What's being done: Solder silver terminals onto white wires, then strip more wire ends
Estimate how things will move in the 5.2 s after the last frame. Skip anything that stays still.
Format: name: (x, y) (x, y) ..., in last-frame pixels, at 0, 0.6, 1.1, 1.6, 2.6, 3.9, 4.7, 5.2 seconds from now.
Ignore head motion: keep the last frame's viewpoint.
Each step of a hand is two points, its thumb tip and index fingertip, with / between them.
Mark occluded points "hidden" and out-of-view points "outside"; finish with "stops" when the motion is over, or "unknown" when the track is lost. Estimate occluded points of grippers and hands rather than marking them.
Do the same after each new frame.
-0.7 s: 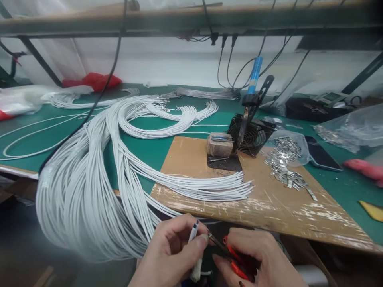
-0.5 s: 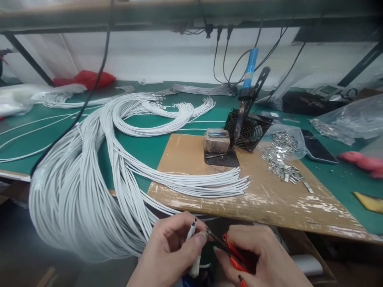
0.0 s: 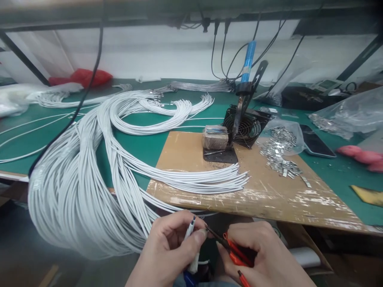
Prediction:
red-handled scissors: (235, 253) (240, 252) (254, 247) (243, 245) (282, 247) hidden (243, 250) (259, 250)
small bunch of white wires: (191, 234) (191, 225) (196, 226) (202, 236) (195, 221) (195, 223) (202, 235) (210, 240)
left hand: (221, 225)/(206, 236) (209, 219)/(208, 234) (206, 224)/(211, 231) (223, 243)/(206, 246) (206, 223)/(196, 231) (204, 223)/(205, 230) (215, 239)/(208, 255) (221, 243)/(218, 263)
right hand: (233, 258)/(252, 261) (220, 231)/(246, 255) (224, 229)/(234, 249) (208, 229)/(213, 238) (247, 227)/(245, 224) unknown

